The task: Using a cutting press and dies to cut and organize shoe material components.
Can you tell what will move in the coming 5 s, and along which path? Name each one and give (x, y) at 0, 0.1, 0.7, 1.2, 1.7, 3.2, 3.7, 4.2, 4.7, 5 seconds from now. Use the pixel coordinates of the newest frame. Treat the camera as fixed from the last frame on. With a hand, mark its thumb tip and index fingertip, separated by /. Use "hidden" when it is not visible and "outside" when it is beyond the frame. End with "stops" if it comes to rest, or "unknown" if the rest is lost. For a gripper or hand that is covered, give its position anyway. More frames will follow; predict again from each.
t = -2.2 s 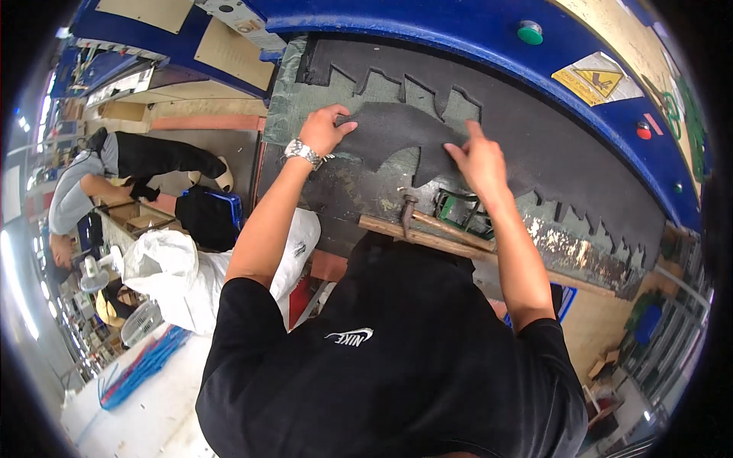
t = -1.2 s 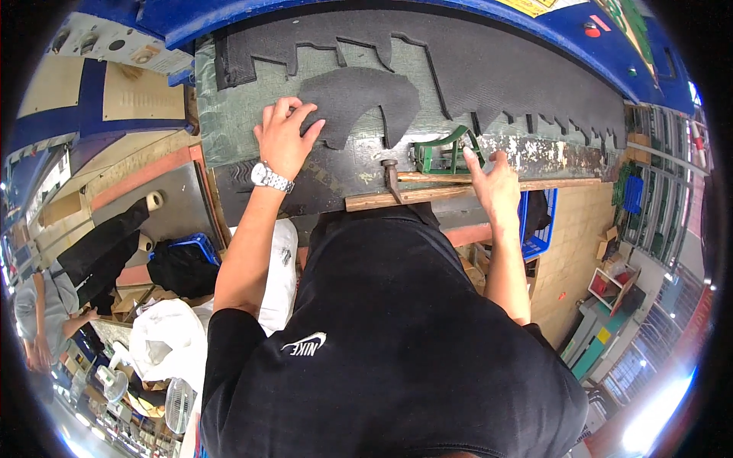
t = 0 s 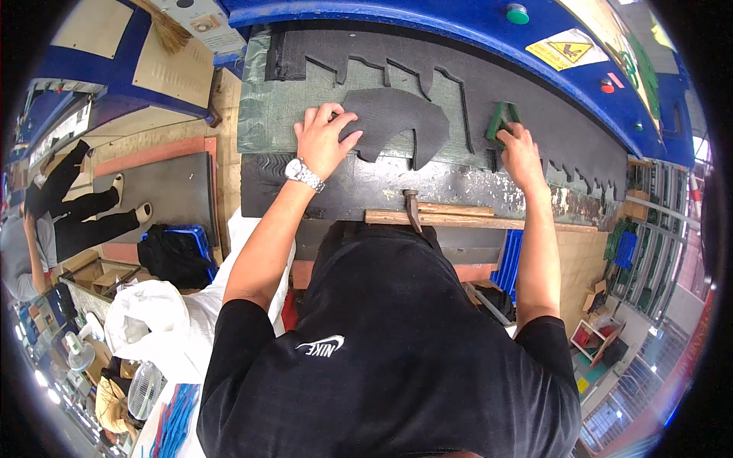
green metal cutting die: (502, 123) (501, 123) (382, 117) (375, 117) (379, 119) (386, 129) (381, 114) (378, 117) (376, 106) (376, 106)
arched black material offcut: (395, 118) (393, 119) (377, 127) stops
sliding press table with green cutting board: (435, 155) (435, 155) (435, 155) (435, 155) (435, 155) (435, 155) (435, 155) (435, 155) (426, 138) (426, 134)
left hand: (357, 136)/(354, 120) (357, 136)/(354, 121) (356, 152)/(340, 100) (357, 143)/(339, 103) (354, 142)/(336, 108) (355, 149)/(341, 112) (352, 135)/(341, 101) (349, 138)/(338, 102) (379, 208)/(382, 189) (377, 188)/(381, 174)
right hand: (508, 153)/(502, 133) (503, 149)/(506, 123) (418, 133)/(400, 87) (408, 130)/(398, 88) (416, 127)/(420, 101) (422, 140)/(426, 115) (421, 128)/(423, 108) (418, 131)/(421, 109) (496, 121)/(503, 106) (518, 107)/(510, 114)

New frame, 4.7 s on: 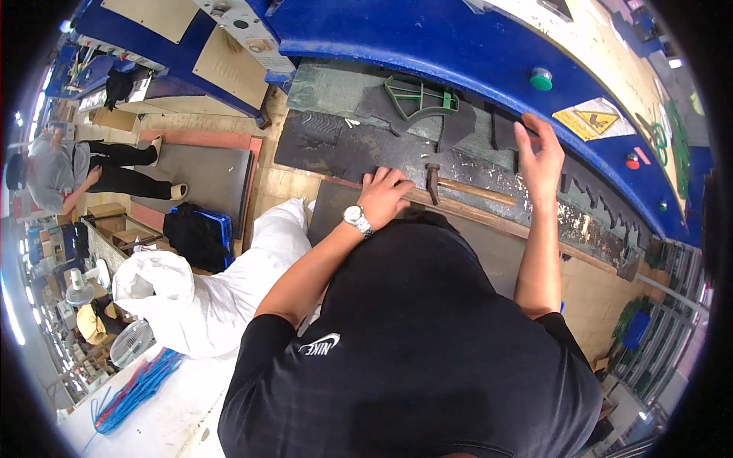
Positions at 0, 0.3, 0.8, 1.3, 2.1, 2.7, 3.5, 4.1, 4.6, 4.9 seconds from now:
green metal cutting die: (420, 98) (420, 98) (420, 98) (420, 98) (420, 98) (420, 98) (420, 98) (400, 189) (490, 171) (470, 196)
arched black material offcut: (415, 110) (415, 110) (415, 110) (415, 110) (415, 110) (415, 110) (415, 110) (383, 203) (387, 204) (389, 207)
sliding press table with green cutting board: (458, 149) (458, 147) (463, 152) (466, 154) (463, 150) (471, 141) (446, 172) (447, 223) stops
black die-cut shoe panel: hidden hidden hidden hidden hidden hidden hidden hidden (469, 168) (458, 197)
left hand: (406, 205)/(411, 188) (407, 187)/(413, 174) (409, 183)/(414, 171) (411, 183)/(416, 171) (412, 178)/(417, 166) (412, 172)/(417, 157) (395, 203)/(395, 195) (363, 200)/(357, 187) (359, 205)/(350, 189) (355, 205)/(346, 170)
right hand: (517, 128)/(524, 117) (534, 113)/(529, 121) (490, 217)/(500, 204) (493, 212)/(503, 201) (535, 136)/(534, 141) (488, 206)/(498, 190) (465, 211)/(472, 201) (411, 202)/(401, 161) (479, 190)/(483, 164) (460, 230)/(479, 202)

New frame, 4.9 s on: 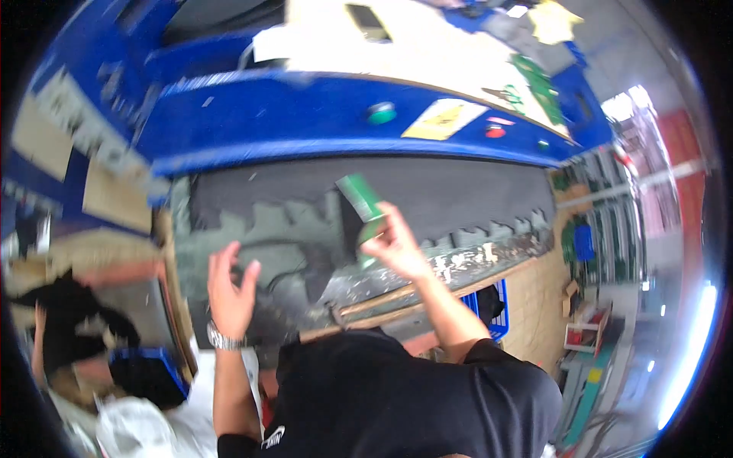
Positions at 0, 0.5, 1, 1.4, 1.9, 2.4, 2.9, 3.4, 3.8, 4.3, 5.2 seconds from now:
green metal cutting die: (362, 215) (345, 252) (390, 212) (409, 164) hidden hidden hidden hidden hidden hidden hidden
black die-cut shoe panel: (348, 220) (329, 257) (307, 270) (355, 343) (449, 407) (473, 406) (442, 414) (432, 416) (442, 421) stops
curved black material piece: hidden hidden hidden hidden (453, 390) (453, 390) (453, 390) (453, 390) (454, 392) (467, 397) (472, 400)
left hand: (260, 274)/(238, 244) (353, 284)/(311, 218) (275, 279)/(292, 241) (353, 341)/(325, 326) (460, 416)/(442, 421) (476, 402)/(465, 401) (449, 407)/(444, 405) (456, 389)/(453, 389) (455, 386)/(454, 386) (463, 392)/(462, 391) (465, 389)/(470, 386)
right hand: (366, 248)/(371, 214) (340, 288)/(330, 256) (407, 231)/(391, 213) (392, 164)/(375, 153) (443, 391)/(436, 393) (472, 397)/(473, 403) (438, 414)/(435, 413) (430, 416)/(424, 416) (448, 405)/(443, 408) (460, 398)/(463, 402) (463, 404)/(460, 405)

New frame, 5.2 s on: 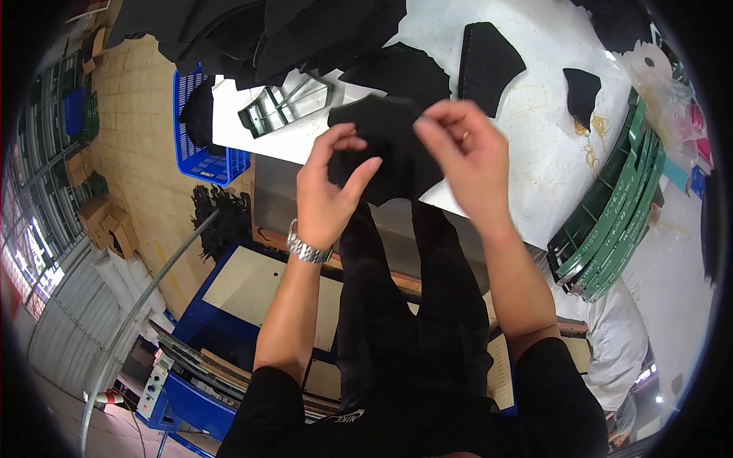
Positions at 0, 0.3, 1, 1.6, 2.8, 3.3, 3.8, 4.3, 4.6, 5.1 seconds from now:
black die-cut shoe panel: (488, 66) (488, 66) (488, 66) (488, 66) (490, 66) (524, 109) (519, 111) (501, 44) (501, 51) (501, 51)
stack of black shoe panels: (488, 69) (488, 69) (488, 69) (488, 69) (487, 66) (515, 107) (512, 112) (501, 47) (501, 53) (501, 53)
curved black material piece: (389, 147) (412, 143) (369, 145) (616, 243) stops
curved black material piece: hidden hidden hidden (414, 99) (390, 116) (390, 116) (390, 116) (390, 116) (390, 114) (382, 107)
left hand: (379, 166)/(351, 127) (400, 151)/(390, 118) (362, 174)/(356, 138) (401, 156)/(389, 111) (494, 80)/(474, 71) (523, 136)/(501, 107) (514, 132)/(500, 109) (379, 137)/(370, 117) (380, 151)/(372, 130) (361, 147)/(356, 128)
right hand: (422, 127)/(427, 116) (444, 130)/(457, 116) (405, 195)/(413, 176) (634, 253)/(637, 244) (499, 84)/(513, 65) (522, 130)/(523, 99) (517, 138)/(533, 98) (482, 77)/(500, 56) (421, 100)/(428, 89) (393, 139)/(396, 130)

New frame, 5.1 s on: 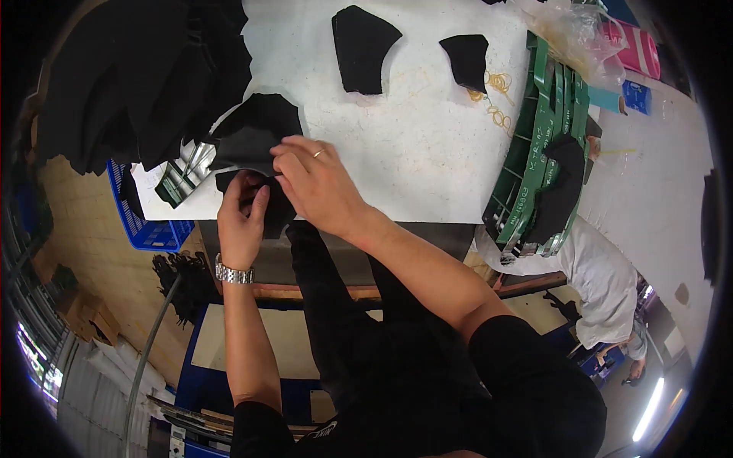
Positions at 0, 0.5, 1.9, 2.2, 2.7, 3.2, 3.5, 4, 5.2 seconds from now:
curved black material piece: (252, 155) (266, 172) (416, 171) (440, 176) (569, 224) (432, 173) (405, 168) (411, 140) (411, 140)
curved black material piece: hidden hidden (274, 168) (274, 168) (274, 168) (274, 168) (274, 168) (280, 162) (461, 192)
left hand: (264, 189)/(256, 172) (266, 118)/(265, 106) (376, 207)/(373, 198) (389, 211)/(382, 211) (533, 261)/(517, 254) (391, 226)/(381, 226) (386, 221)/(380, 214) (263, 167)/(259, 155) (393, 185)/(434, 174)
right hand: (282, 175)/(279, 167) (307, 165)/(298, 159) (432, 126)/(435, 121) (454, 132)/(458, 125) (601, 194)/(603, 187) (461, 132)/(459, 126) (435, 115)/(435, 110) (307, 161)/(319, 155) (438, 274)/(464, 214)

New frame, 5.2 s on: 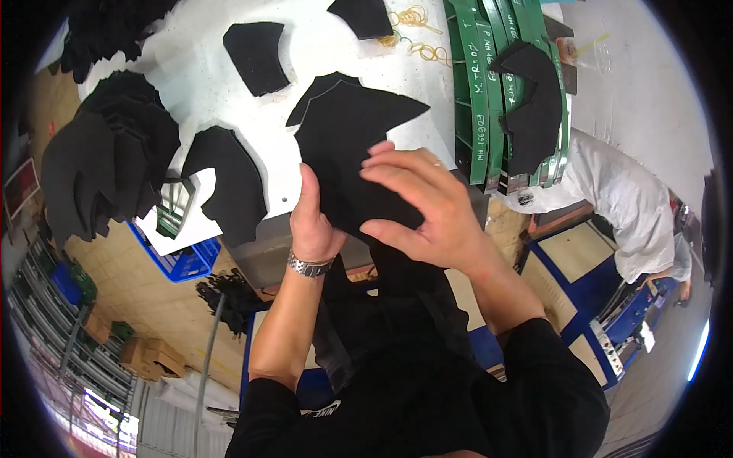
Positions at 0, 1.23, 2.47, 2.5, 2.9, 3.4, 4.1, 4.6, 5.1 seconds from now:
curved black material piece: (355, 149) (412, 105) hidden hidden hidden hidden hidden hidden hidden
curved dark grey material piece: hidden (305, 209) (339, 148) (338, 144) (332, 128) (330, 121) stops
curved black material piece: (229, 181) (229, 181) (229, 181) (229, 181) (229, 181) (222, 167) (200, 204) (205, 208) (209, 192)
left hand: (288, 168)/(355, 138) (294, 205)/(255, 174) (337, 166)/(286, 116) (337, 169)/(288, 116) (279, 187)/(263, 171) (250, 185)/(233, 175) (223, 208)/(224, 205) (223, 218)/(224, 214) (236, 202)/(231, 201)
right hand: (361, 239)/(370, 169) (458, 116)/(463, 102) (350, 112)/(350, 100) (349, 106)/(350, 96) (333, 82)/(337, 67) (234, 140)/(231, 131) (231, 208)/(227, 201) (232, 219)/(232, 212) (238, 200)/(237, 194)

